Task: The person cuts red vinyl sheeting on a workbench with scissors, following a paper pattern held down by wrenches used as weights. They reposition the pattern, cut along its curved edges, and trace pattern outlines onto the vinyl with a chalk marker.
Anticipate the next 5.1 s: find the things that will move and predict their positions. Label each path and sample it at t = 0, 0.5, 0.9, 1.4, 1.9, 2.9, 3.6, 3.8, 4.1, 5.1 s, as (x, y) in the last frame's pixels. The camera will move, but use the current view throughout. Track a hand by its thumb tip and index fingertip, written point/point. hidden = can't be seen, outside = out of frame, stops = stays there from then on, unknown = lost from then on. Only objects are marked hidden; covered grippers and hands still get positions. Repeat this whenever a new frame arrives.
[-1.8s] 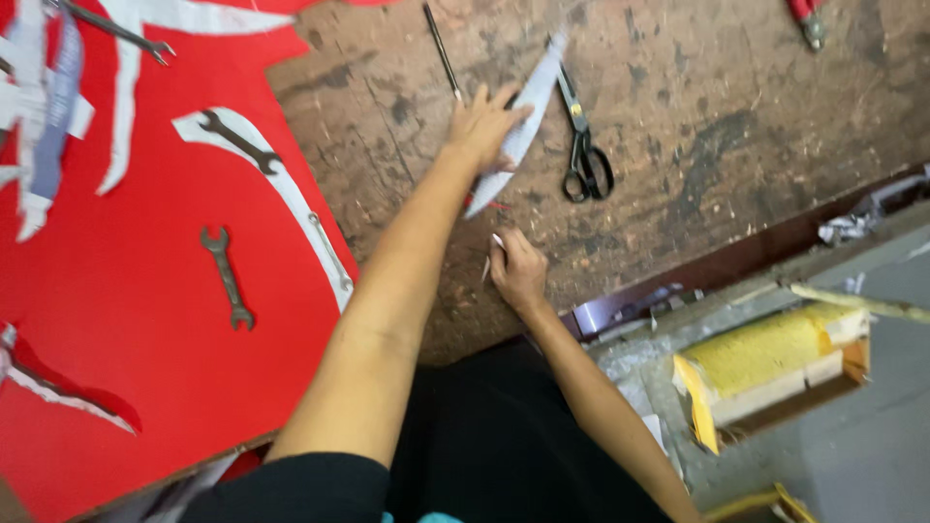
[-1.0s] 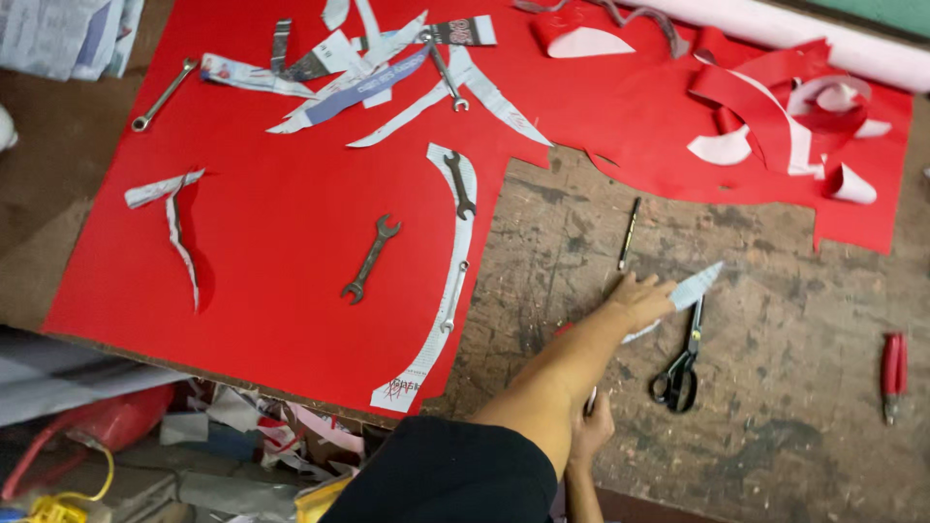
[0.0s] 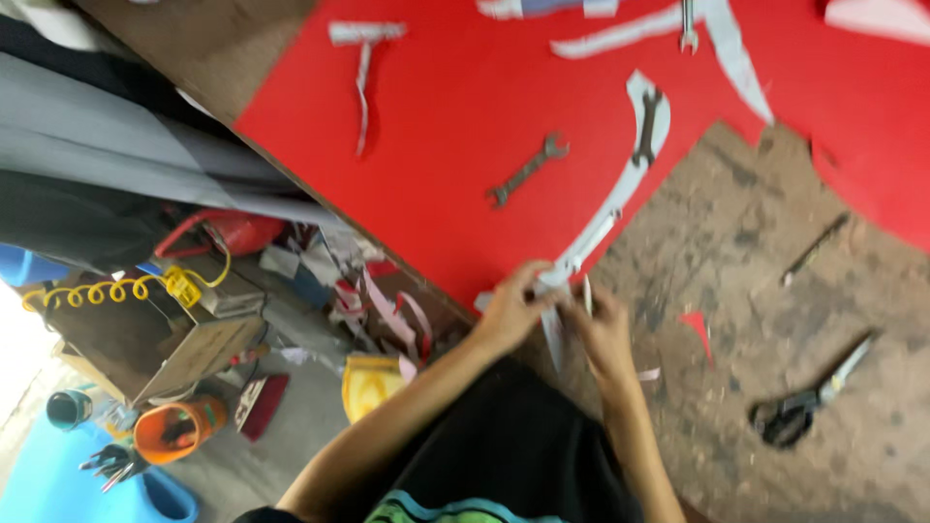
leaf-shaped paper pattern: (551, 320) (329, 164) (282, 111) (321, 45) (315, 16) (471, 230) (655, 285) (629, 285) (637, 308) outside
white chalk stick: (587, 295) (462, 296) (370, 230) (473, 226) (483, 223) (512, 261) (676, 352) (651, 346) (651, 383) hidden
left hand: (561, 294)/(553, 270) (320, 190)/(287, 137) (276, 126)/(243, 71) (318, 52)/outside (310, 36)/outside (445, 198)/(470, 181) (614, 325)/(624, 307) (629, 302)/(630, 294) (642, 318)/(647, 303) outside
right hand: (565, 298)/(567, 292) (448, 298)/(446, 299) (366, 236)/(369, 230) (468, 217)/(479, 212) (478, 211)/(487, 216) (498, 244)/(500, 247) (665, 329)/(673, 328) (635, 330)/(649, 326) (642, 365)/(647, 361) outside

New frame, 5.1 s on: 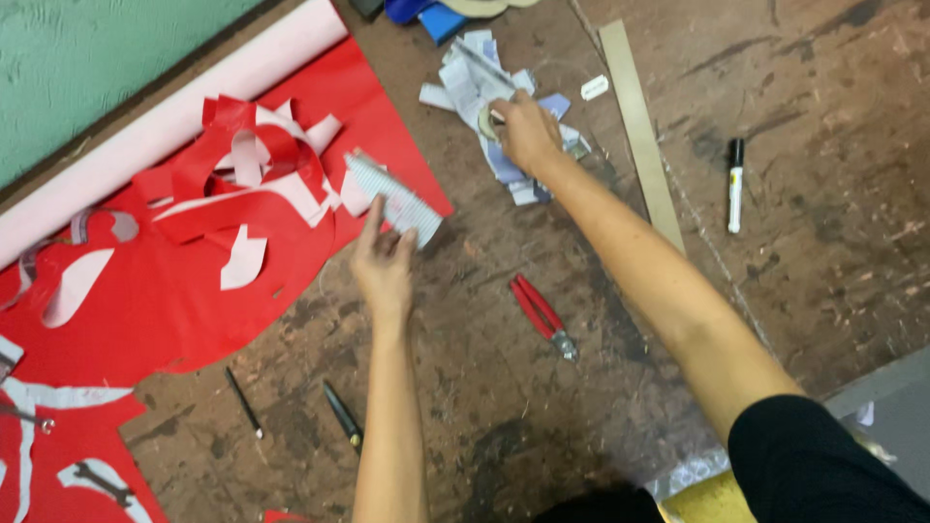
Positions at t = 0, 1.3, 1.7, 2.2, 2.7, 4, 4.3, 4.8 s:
white chalk stick: hidden (491, 405) hidden hidden hidden (285, 473) (326, 476) (316, 504)
black-handled scissors: (353, 436) (353, 436) (370, 439) (369, 434) outside stops
small silver wrench: outside outside outside outside outside (221, 513) (261, 507) outside
dark open-ended wrench: (105, 485) (105, 485) hidden hidden hidden hidden hidden outside
roll of tape: (494, 121) (514, 110) hidden hidden hidden hidden hidden hidden
left hand: (415, 232)/(379, 196) (522, 490)/(520, 470) outside outside outside (180, 496)/(165, 482) (143, 501)/(121, 489) (181, 429)/(185, 430)
right hand: (497, 128)/(484, 102) (473, 407)/(486, 402) (401, 374)/(414, 349) (418, 339)/(425, 322) (341, 460)/(338, 451) (284, 478)/(287, 468) (320, 478)/(319, 469) outside/(274, 520)

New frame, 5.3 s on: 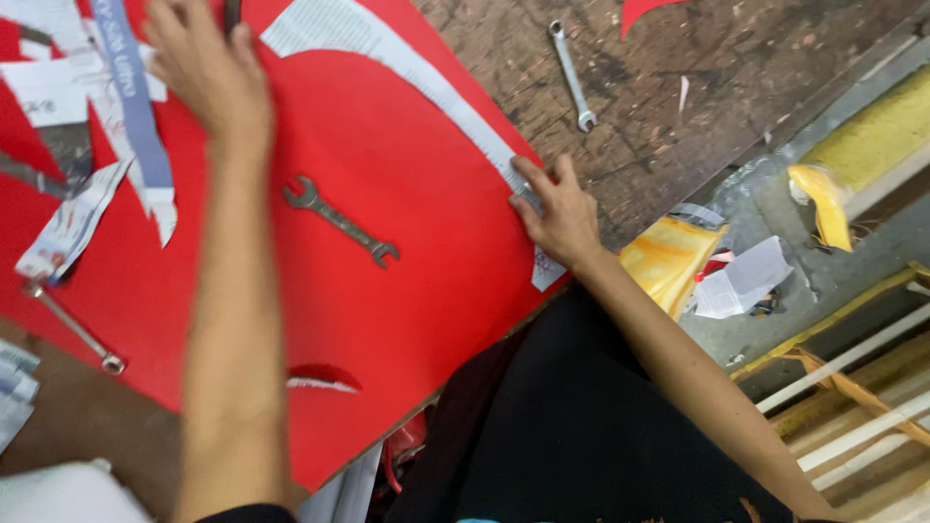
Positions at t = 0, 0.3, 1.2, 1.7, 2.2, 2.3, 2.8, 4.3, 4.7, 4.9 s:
white chalk stick: (567, 155) (560, 180) hidden hidden (547, 257) (553, 254) hidden hidden (607, 145) (599, 154)
small silver wrench: (571, 76) (571, 76) (571, 76) (571, 76) (571, 76) (571, 76) (571, 76) (571, 76) (571, 76) (562, 96)
dark open-ended wrench: (232, 15) (230, 46) stops
long curved paper pattern: (453, 105) (464, 111) (462, 107) (472, 111) (484, 133) (482, 131) (502, 156) (519, 179) (476, 93) (476, 93)
left hand: (261, 33)/outside (444, 114)/(360, 60) (422, 98)/(342, 49) (392, 74)/(342, 19) (448, 105)/(405, 57) (450, 104)/(405, 55) (486, 143)/(441, 92) unknown
right hand: (515, 203)/(518, 162) (542, 185)/(551, 153) (531, 218)/(529, 175) (537, 233)/(534, 185) (529, 263)/(537, 222) (536, 254)/(542, 216) (562, 233)/(559, 193) (567, 277)/(552, 249) (594, 140)/(605, 108) (579, 100)/(595, 79)

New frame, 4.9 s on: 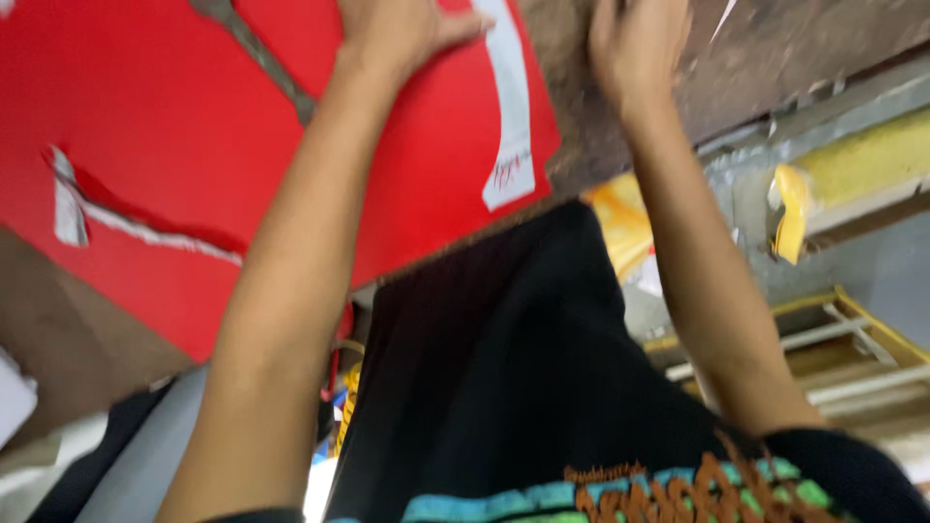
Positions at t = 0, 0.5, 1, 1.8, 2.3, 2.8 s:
white chalk stick: (604, 76) (561, 108) (548, 152) (588, 9) outside outside
small silver wrench: outside (520, 60) (511, 117) (514, 126) stops
right hand: outside (535, 105)/(539, 109) (524, 150)/(530, 148) outside/(558, 7) unknown

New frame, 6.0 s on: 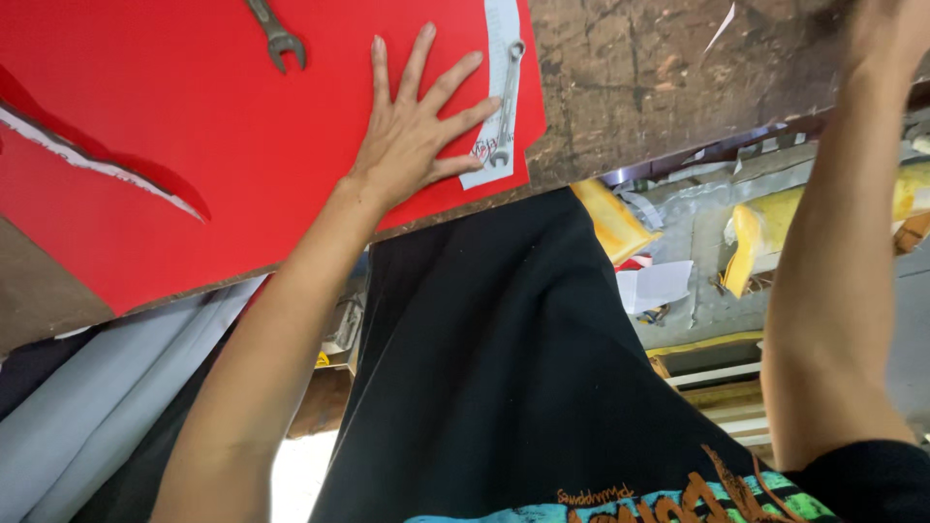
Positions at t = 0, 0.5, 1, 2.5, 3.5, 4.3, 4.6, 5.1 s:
black-handled scissors: hidden outside outside (529, 246) (525, 249) (519, 224) (519, 215) (521, 208)
left hand: (485, 169)/(503, 97) (481, 173)/(516, 111) (467, 183)/(492, 130) (478, 168)/(501, 75) (477, 179)/(508, 89) stops

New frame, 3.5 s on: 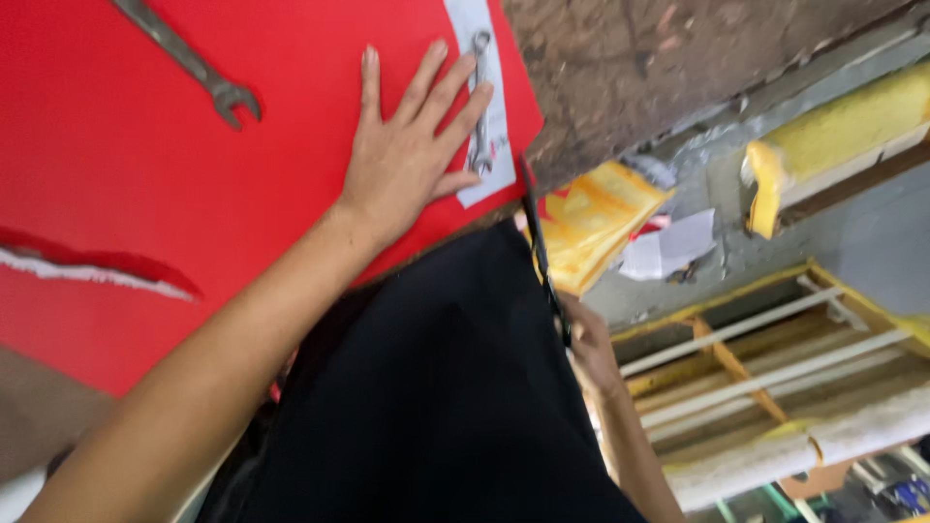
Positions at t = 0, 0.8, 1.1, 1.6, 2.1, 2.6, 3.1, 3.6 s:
black-handled scissors: (541, 247) (530, 224) (528, 215) (530, 210) (536, 197) (544, 183) (552, 166) (558, 148)
left hand: (475, 187)/(488, 84) (476, 187)/(487, 85) (477, 187)/(487, 86) (477, 192)/(488, 91) (482, 195)/(492, 93) (483, 196)/(495, 99) (487, 196)/(499, 100) (489, 200)/(502, 104)
right hand: (553, 322)/(547, 294) (533, 301)/(528, 279) (528, 298)/(522, 276) (530, 285)/(523, 264) (540, 270)/(528, 250) (556, 255)/(542, 239) (569, 245)/(555, 227) (576, 223)/(561, 204)

